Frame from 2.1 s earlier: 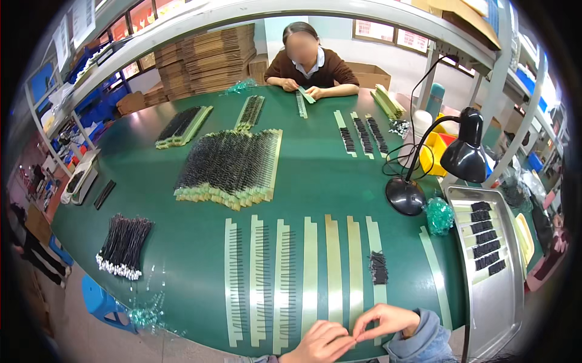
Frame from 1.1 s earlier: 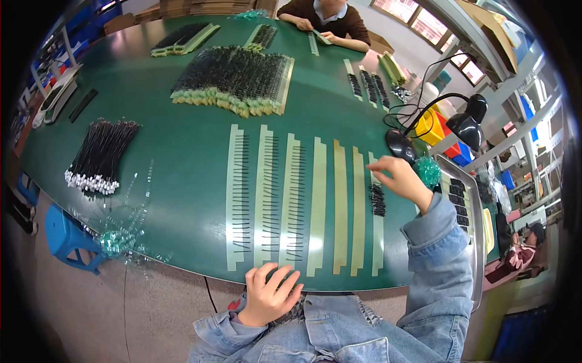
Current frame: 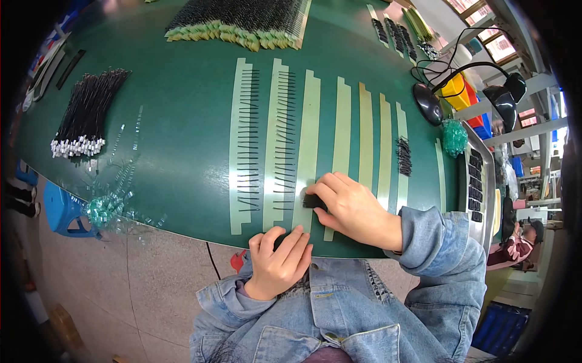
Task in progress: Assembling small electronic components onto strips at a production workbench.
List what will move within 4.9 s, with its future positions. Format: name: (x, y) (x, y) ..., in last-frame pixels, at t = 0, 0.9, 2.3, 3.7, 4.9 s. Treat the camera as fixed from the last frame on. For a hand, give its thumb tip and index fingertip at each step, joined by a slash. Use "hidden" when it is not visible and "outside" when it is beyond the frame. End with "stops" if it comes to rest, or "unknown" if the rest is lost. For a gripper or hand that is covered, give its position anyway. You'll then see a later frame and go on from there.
bunch of small black components: (313, 201) (405, 140) (405, 135) hidden hidden
bunch of small black components: (285, 145) (285, 145) (285, 145) (282, 151) (277, 189)
left hand: (303, 248)/(304, 235) (316, 228)/(318, 216) (286, 240)/(285, 230) (273, 236)/(271, 225) (271, 231)/(269, 223)
right hand: (323, 210)/(316, 193) (409, 147)/(407, 138) (411, 142)/(410, 137) (291, 100)/(280, 93) (285, 190)/(276, 181)

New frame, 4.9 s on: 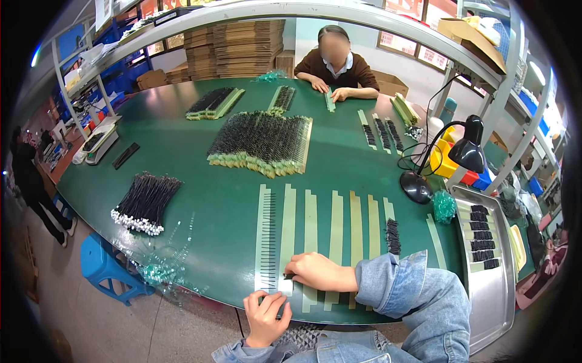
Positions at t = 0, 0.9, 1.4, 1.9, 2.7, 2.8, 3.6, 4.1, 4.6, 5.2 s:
bunch of small black components: (289, 275) (286, 270) (285, 271) (285, 277) (375, 207) (390, 205) (386, 225) (386, 226) hidden hidden
bunch of small black components: (268, 240) (268, 240) (268, 240) (268, 240) (268, 240) (268, 240) (268, 240) (268, 240) (269, 243) (269, 258)
left hand: (286, 305)/(284, 299) (288, 300)/(288, 297) (286, 302)/(286, 300) (286, 302)/(286, 300) (283, 304)/(284, 300) (283, 302)/(283, 298) (279, 305)/(280, 301) (274, 308)/(273, 304) (266, 315)/(262, 304) (268, 311)/(265, 300)
right hand: (297, 277)/(290, 271) (296, 281)/(294, 275) (296, 282)/(294, 277) (296, 280)/(294, 276) (380, 216)/(377, 208) (394, 212)/(392, 205) (381, 225)/(379, 219) (390, 227)/(387, 223) (280, 201)/(272, 197) (280, 259)/(270, 250)

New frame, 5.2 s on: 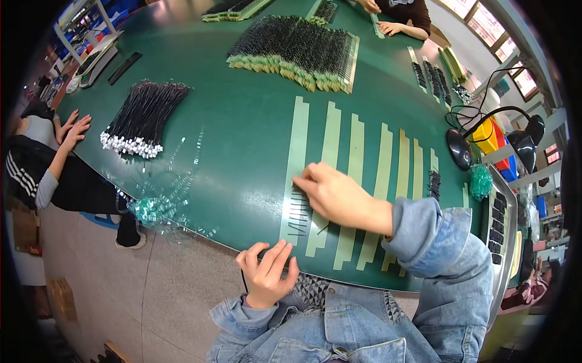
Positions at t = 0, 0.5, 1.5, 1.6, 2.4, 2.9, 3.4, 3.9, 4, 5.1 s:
bunch of small black components: (298, 192) (290, 222) (432, 193) (440, 206) hidden hidden hidden hidden hidden hidden
single thin black component: (322, 230) (321, 228) (319, 226) (324, 227) (432, 193) (432, 190) (445, 196) hidden hidden hidden
left hand: (288, 260)/(287, 247) (287, 256)/(286, 248) (311, 234)/(311, 228) (313, 233)/(314, 228) (426, 190)/(427, 188) (427, 190)/(429, 186) (442, 199)/(441, 194) (434, 227)/(443, 212) (436, 235)/(445, 219) (357, 283)/(363, 265)
right hand: (312, 196)/(301, 183) (301, 226)/(297, 216) (431, 200)/(431, 192) (440, 207)/(442, 201) (451, 200)/(452, 191) (438, 208)/(441, 200) (443, 199)/(444, 196) (451, 270)/(455, 260) (450, 278)/(454, 268) (434, 287)/(451, 267)

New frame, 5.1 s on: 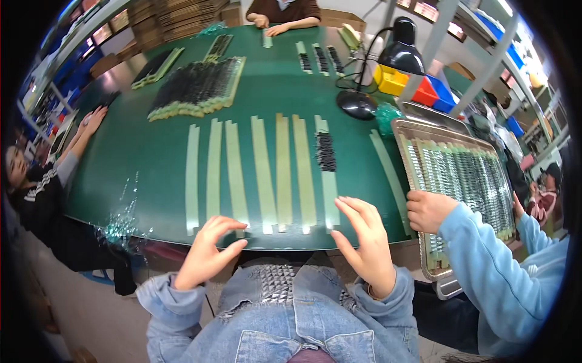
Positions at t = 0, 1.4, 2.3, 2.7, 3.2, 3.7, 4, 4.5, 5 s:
bunch of pale green strips: (252, 174) (238, 219) (218, 227) (203, 106) (215, 151) (360, 162) stops
left hand: (246, 246)/(246, 229) (238, 262)/(257, 258) (251, 265)/(251, 250) (258, 212)/(251, 185) (285, 238)/(283, 223) (277, 231)/(279, 225) (273, 224)/(275, 221) (99, 314)/(88, 264) outside
right hand: (336, 234)/(340, 205) (265, 276)/(269, 239) (238, 247)/(251, 211) (216, 205)/(234, 156) (259, 219)/(264, 187) (385, 230)/(386, 216) (391, 213)/(388, 202) (374, 208)/(373, 189) outside

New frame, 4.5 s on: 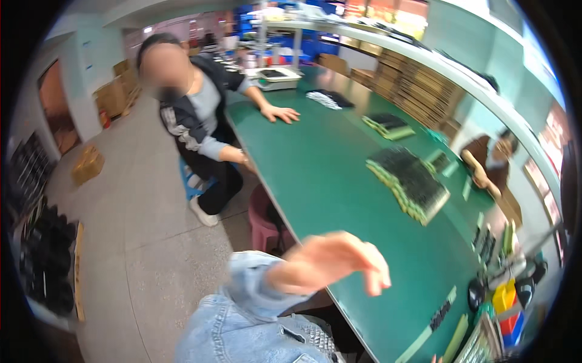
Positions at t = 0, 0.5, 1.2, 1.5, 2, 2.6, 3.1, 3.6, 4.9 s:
black gooseneck desk lamp: (509, 283) (509, 283) (509, 283) (506, 277) (507, 269) (512, 253) (476, 278) stops
left hand: (292, 287)/(368, 267) (187, 333)/outside (381, 321)/(385, 320) (382, 317)/(386, 315) (383, 315)/(385, 314) (398, 319)/(406, 308) (412, 300)/(430, 276) (423, 292)/(432, 281) (423, 303)/(434, 284)

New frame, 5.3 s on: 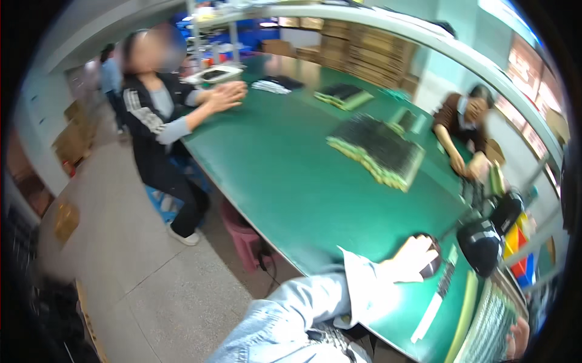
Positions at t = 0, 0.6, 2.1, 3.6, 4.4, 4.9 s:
black gooseneck desk lamp: (473, 240) (475, 232) (475, 241) (460, 230) stops
left hand: (420, 279)/(434, 251) (419, 268)/(429, 239) (421, 269)/(426, 241) (440, 357)/(455, 346) (437, 361)/(454, 355) (446, 348)/(456, 339)

